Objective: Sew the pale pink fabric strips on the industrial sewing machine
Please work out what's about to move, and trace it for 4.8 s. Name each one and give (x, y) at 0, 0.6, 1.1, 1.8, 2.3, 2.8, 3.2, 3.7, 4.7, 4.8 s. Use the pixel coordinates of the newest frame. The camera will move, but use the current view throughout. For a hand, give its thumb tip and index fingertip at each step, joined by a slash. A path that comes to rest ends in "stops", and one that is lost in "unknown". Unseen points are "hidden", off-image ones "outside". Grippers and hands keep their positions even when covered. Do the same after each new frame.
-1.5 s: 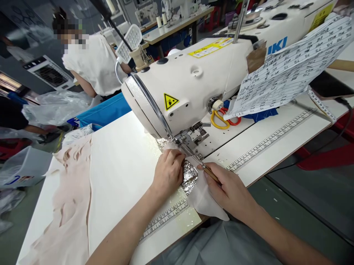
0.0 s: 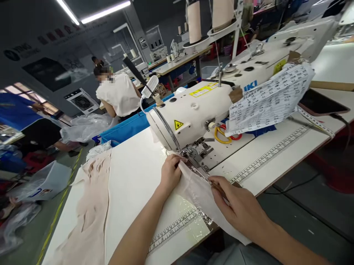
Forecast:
pale pink fabric piece: (200, 193) (194, 185) (192, 185) (193, 183) (192, 184) (195, 185) (193, 183) (205, 200) (210, 202) (210, 201)
wooden-handled awl: (216, 186) (204, 173) (203, 172) hidden hidden hidden hidden (224, 197) stops
right hand: (214, 188)/(207, 183) (205, 174)/(199, 169) (204, 173)/(199, 169) (204, 174)/(198, 168) (203, 174)/(198, 168) (204, 175)/(198, 168) (203, 175)/(199, 169) (225, 196)/(219, 193) (237, 202)/(223, 196) (236, 201)/(222, 195)

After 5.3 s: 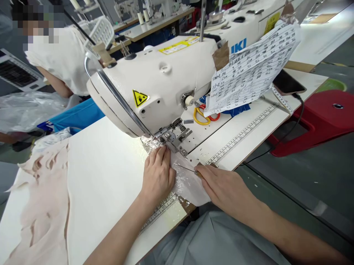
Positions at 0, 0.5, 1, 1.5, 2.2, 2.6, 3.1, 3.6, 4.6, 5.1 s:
pale pink fabric piece: (187, 181) (188, 184) (181, 181) (176, 176) (181, 168) (179, 166) (177, 162) (150, 150) (141, 139) (137, 135)
wooden-handled awl: (197, 174) (193, 173) (185, 170) (188, 173) (209, 166) (209, 166) (209, 166) (203, 164) hidden hidden
left hand: (169, 164)/(171, 149) (173, 167)/(174, 151) (170, 164)/(170, 149) (164, 161)/(168, 149) (174, 167)/(173, 153) (175, 167)/(174, 153) (176, 168)/(174, 154) (175, 166)/(172, 153) (164, 160)/(167, 148) (159, 156)/(162, 146)
right hand: (207, 176)/(197, 174) (202, 176)/(193, 172) (194, 171)/(187, 170) (193, 176)/(186, 174) (203, 166)/(198, 164) (203, 166)/(198, 165) (203, 166)/(198, 164) (201, 168)/(196, 157) (176, 167)/(172, 165) (176, 174)/(171, 168)

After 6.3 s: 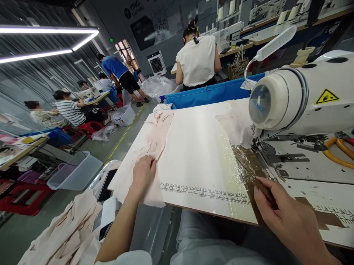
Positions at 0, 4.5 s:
pale pink fabric piece: (150, 153) (291, 199)
left hand: (154, 161)/(155, 163) (266, 176)/(266, 162)

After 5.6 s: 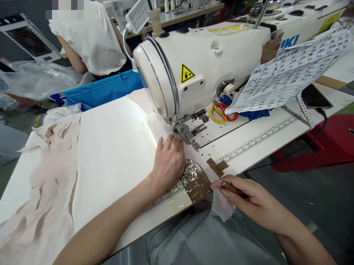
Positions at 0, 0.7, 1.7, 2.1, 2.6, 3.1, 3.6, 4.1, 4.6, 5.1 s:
pale pink fabric piece: (195, 158) (195, 163) (193, 167) (195, 164) (184, 158) (169, 146) (159, 138) (164, 151) (158, 140) (156, 158)
wooden-handled awl: (231, 188) (223, 193) (234, 200) (234, 200) (216, 168) hidden hidden hidden (204, 136) (204, 136)
small flat grey metal tool: hidden hidden hidden hidden (205, 116) (205, 116) (205, 116) (205, 116) (195, 128) (181, 146)
left hand: (181, 154)/(182, 141) (177, 149)/(179, 140) (183, 154)/(183, 143) (184, 156)/(184, 145) (176, 147)/(175, 140) unknown
right hand: (222, 189)/(211, 187) (218, 195)/(208, 195) (224, 197)/(217, 199) (223, 199)/(214, 196) (229, 179)/(214, 170) (219, 149)/(210, 144) (217, 146)/(210, 142) (212, 138)/(206, 135) (202, 117)/(205, 115) (185, 146)/(184, 148)

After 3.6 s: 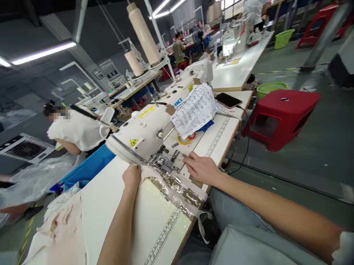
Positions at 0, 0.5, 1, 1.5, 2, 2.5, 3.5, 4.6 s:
pale pink fabric piece: (153, 178) (158, 188) (152, 181) (153, 198) (149, 207) (152, 203) stops
small flat grey metal tool: (175, 145) (175, 145) (169, 158) (161, 178) (131, 203) (119, 198) (125, 195) (131, 193)
left hand: (138, 166)/(139, 167) (142, 186)/(143, 183) (135, 177)/(133, 171) (141, 211)/(133, 200) (130, 212)/(127, 200) (129, 213)/(123, 202) (131, 213)/(126, 203) (132, 213)/(128, 201)
right hand: (188, 164)/(185, 162) (183, 160)/(181, 159) (175, 147)/(176, 144) (164, 176)/(166, 177) (135, 201)/(140, 202) (124, 196)/(123, 197) (129, 194)/(128, 197) (134, 192)/(135, 194)

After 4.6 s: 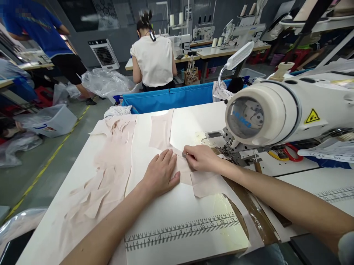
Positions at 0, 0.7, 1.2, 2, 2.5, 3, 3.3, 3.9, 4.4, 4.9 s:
small flat grey metal tool: (185, 154) (182, 152) (188, 156) (184, 153) (186, 154) (193, 152) (191, 153) (189, 154) (198, 157) (196, 156)
left hand: (178, 171)/(177, 157) (178, 172)/(181, 159) (178, 172)/(180, 158) (180, 170)/(182, 158) (180, 170)/(183, 158) (181, 171)/(186, 159) (184, 172)/(190, 160) (185, 173)/(188, 160) (190, 171)/(194, 161) (192, 175)/(196, 161)
right hand: (188, 155)/(185, 156) (186, 154)/(181, 153) (191, 159)/(189, 160) (187, 154)/(185, 155) (191, 157)/(190, 159) (196, 155)/(192, 154) (194, 155)/(191, 155) (193, 157)/(191, 157) (201, 158)/(198, 159) (200, 157)/(196, 158)

